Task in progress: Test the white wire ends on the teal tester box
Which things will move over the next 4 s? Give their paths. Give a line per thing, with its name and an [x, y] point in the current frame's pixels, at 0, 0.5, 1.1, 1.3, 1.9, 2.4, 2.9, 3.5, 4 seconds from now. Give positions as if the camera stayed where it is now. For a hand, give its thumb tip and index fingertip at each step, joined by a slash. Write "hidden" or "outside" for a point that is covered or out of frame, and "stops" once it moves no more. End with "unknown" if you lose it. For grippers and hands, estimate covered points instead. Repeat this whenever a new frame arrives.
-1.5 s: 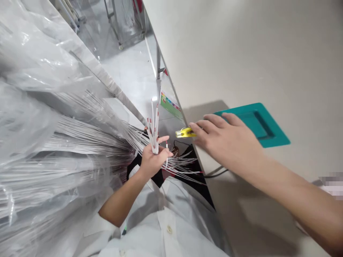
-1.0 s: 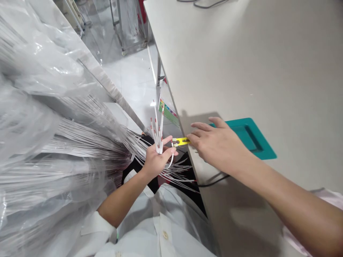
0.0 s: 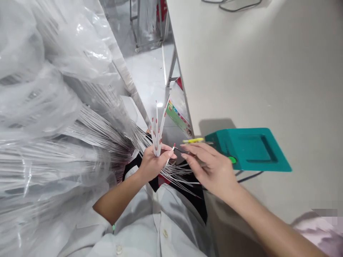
bunch of white wires with red tips: [157, 143] [158, 152] [167, 154] [169, 156] [135, 144] [158, 150] [158, 151] [160, 152] [154, 150]
left hand: [172, 151]/[172, 152] [171, 160]/[170, 163] [178, 166]/[176, 169] [180, 170]/[176, 175] [150, 144]/[156, 145] [170, 155]/[173, 151] [171, 158]/[172, 157] [172, 159]/[170, 160] [170, 157]/[170, 159]
right hand: [186, 154]/[181, 147] [174, 158]/[172, 158] [173, 159]/[168, 157] [172, 160]/[170, 160] [173, 156]/[174, 160] [174, 160]/[167, 157] [177, 156]/[173, 155] [174, 158]/[173, 159] [179, 156]/[175, 152]

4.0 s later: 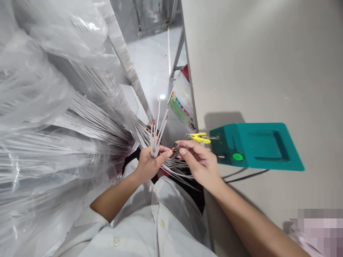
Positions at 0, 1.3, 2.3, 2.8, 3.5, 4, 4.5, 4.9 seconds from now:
bunch of white wires with red tips: [155, 144] [156, 145] [159, 149] [157, 147] [159, 138] [169, 132] [175, 132] [170, 133]
left hand: [172, 152]/[171, 154] [175, 155]/[174, 158] [174, 156]/[176, 159] [173, 156]/[174, 158] [176, 148]/[174, 136] [187, 142]/[183, 130] [188, 143]/[186, 131] [184, 144]/[182, 131]
right hand: [181, 151]/[177, 147] [177, 151]/[175, 152] [181, 155]/[174, 153] [181, 154]/[174, 152] [204, 144]/[200, 135] [208, 135]/[211, 142] [202, 138]/[206, 135] [199, 140]/[200, 129]

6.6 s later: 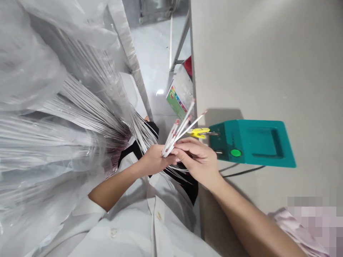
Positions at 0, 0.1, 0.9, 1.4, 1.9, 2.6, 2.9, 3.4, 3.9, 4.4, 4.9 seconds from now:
bunch of white wires with red tips: [170, 144] [171, 144] [145, 132] [160, 139] [157, 139] [158, 142] [156, 141] [161, 144] [155, 138] [155, 139] [158, 141]
left hand: [181, 158]/[176, 162] [182, 159]/[176, 163] [165, 137]/[168, 139] [172, 146]/[173, 145] [173, 146]/[173, 151] [174, 149]/[172, 152] [173, 147]/[172, 150] [173, 156]/[168, 160] [173, 147]/[172, 151] stops
right hand: [176, 150]/[174, 149] [174, 152]/[172, 150] [178, 147]/[177, 147] [179, 145]/[176, 143] [178, 144]/[178, 150] [178, 147]/[176, 149] [179, 145]/[178, 150] [175, 155]/[171, 157] [178, 147]/[173, 147] [176, 142]/[173, 144] [177, 149]/[174, 147]

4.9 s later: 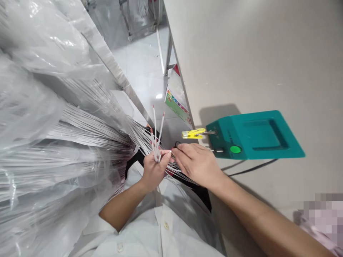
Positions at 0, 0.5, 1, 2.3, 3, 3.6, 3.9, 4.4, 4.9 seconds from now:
bunch of white wires with red tips: [156, 149] [154, 148] [156, 150] [163, 133] [170, 136] [166, 136] [157, 140] [157, 151] [155, 149]
left hand: [171, 153]/[173, 156] [167, 154]/[170, 158] [173, 154]/[171, 152] [180, 139]/[179, 128] [183, 140]/[181, 129] [179, 141]/[178, 129] [171, 143]/[169, 132] [170, 164]/[177, 146] [166, 161]/[166, 151]
right hand: [176, 155]/[173, 153] [174, 154]/[166, 154] [176, 153]/[176, 158] [207, 132]/[201, 135] [205, 132]/[202, 135] [194, 141]/[192, 120] [189, 146]/[186, 133] [173, 160]/[171, 159] [172, 165]/[166, 161]

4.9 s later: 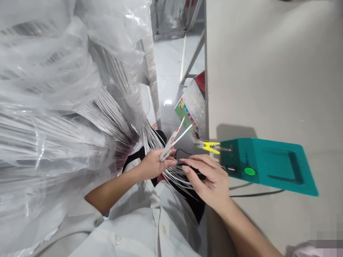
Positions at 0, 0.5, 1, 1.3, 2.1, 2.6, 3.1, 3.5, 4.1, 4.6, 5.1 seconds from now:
bunch of white wires with red tips: [168, 148] [179, 152] [174, 147] [171, 145] [169, 147] [176, 150] [171, 146] [172, 147] [170, 148] stops
left hand: [178, 163]/[178, 154] [192, 172]/[188, 171] [184, 154]/[185, 152] [185, 154]/[184, 154] [186, 158]/[185, 163] [188, 163]/[183, 167] [187, 160]/[186, 166] [191, 160]/[187, 164] [188, 160]/[186, 163] [186, 158]/[183, 162] [188, 160]/[186, 163]
right hand: [185, 168]/[181, 163] [186, 161]/[184, 168] [184, 161]/[181, 162] [192, 158]/[188, 155] [191, 157]/[188, 159] [190, 164]/[187, 160] [192, 161]/[189, 161] [194, 156]/[188, 157] [194, 158]/[189, 157] [195, 161]/[188, 157] [195, 158]/[190, 161]

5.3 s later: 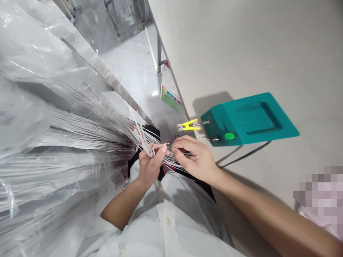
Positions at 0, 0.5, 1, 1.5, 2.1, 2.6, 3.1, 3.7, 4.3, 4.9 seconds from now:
bunch of white wires with red tips: [146, 146] [152, 147] [149, 146] [151, 140] [160, 127] [159, 127] [146, 133] [151, 143] [164, 144] [151, 140]
left hand: [166, 148]/[167, 152] [170, 152]/[171, 153] [165, 150]/[167, 151] [166, 145]/[164, 137] [178, 130]/[174, 121] [178, 130]/[173, 122] [166, 138]/[166, 138] [167, 152]/[169, 156] [176, 156]/[172, 160] [162, 144]/[168, 141]
right hand: [175, 148]/[173, 152] [176, 150]/[171, 150] [172, 144]/[170, 145] [186, 141]/[182, 131] [199, 119]/[202, 126] [189, 129]/[189, 116] [178, 141]/[172, 135] [169, 150]/[167, 151] [166, 152]/[164, 153] [171, 149]/[171, 150]

